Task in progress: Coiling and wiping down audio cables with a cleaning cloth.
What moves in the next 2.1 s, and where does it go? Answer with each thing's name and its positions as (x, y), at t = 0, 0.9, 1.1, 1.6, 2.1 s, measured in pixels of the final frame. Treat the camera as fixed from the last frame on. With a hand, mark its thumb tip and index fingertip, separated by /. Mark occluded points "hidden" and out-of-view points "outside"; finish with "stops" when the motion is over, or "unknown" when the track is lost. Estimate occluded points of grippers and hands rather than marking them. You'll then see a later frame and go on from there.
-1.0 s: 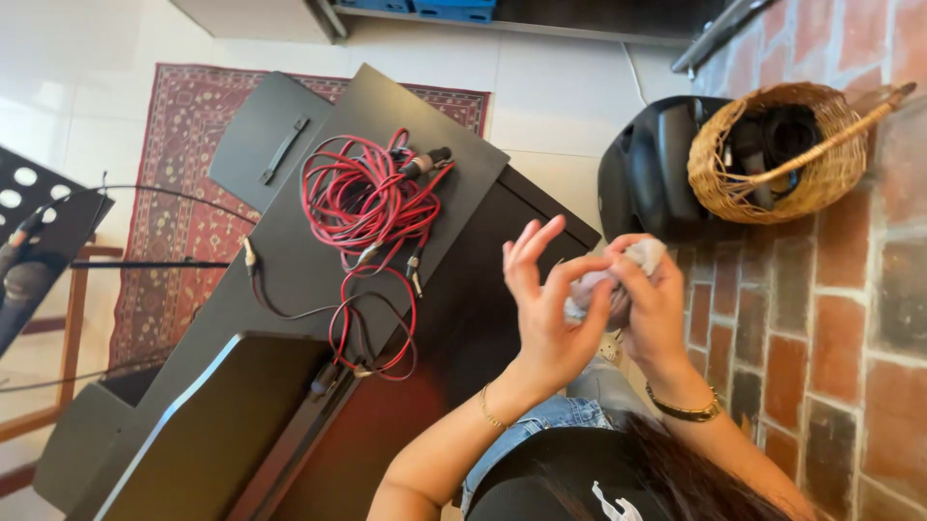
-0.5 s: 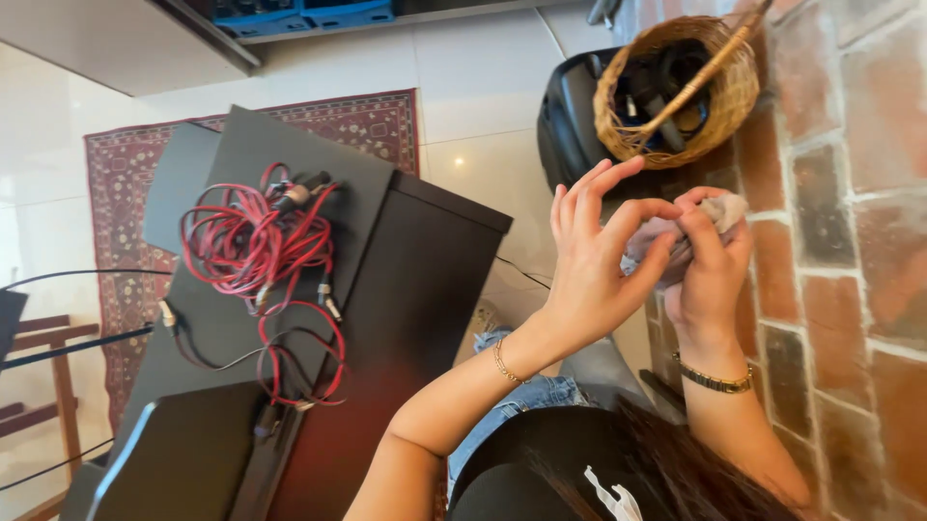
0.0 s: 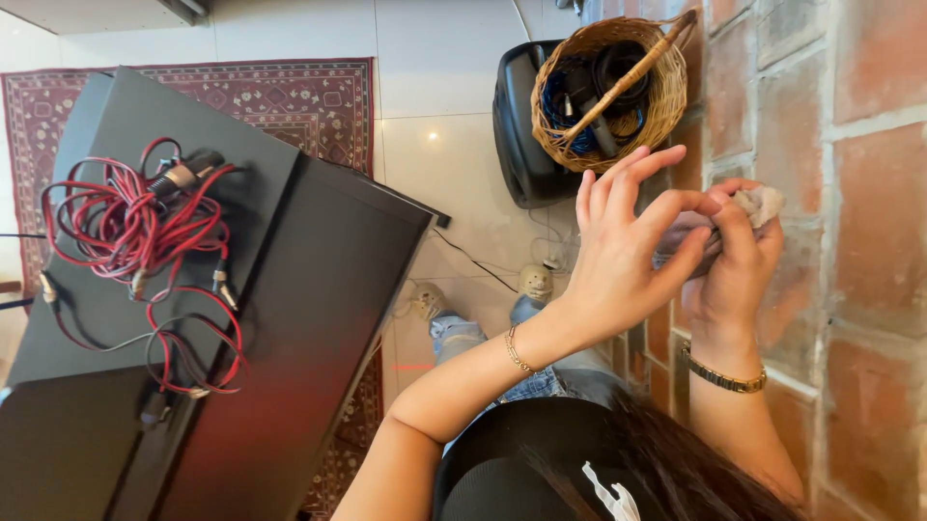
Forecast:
grey cleaning cloth: (717, 229) (756, 202) stops
left hand: (697, 242)/(701, 215) (765, 214)/(766, 188) (768, 216)/(769, 190) stops
right hand: (725, 197)/(728, 192) (774, 173)/(767, 165) stops

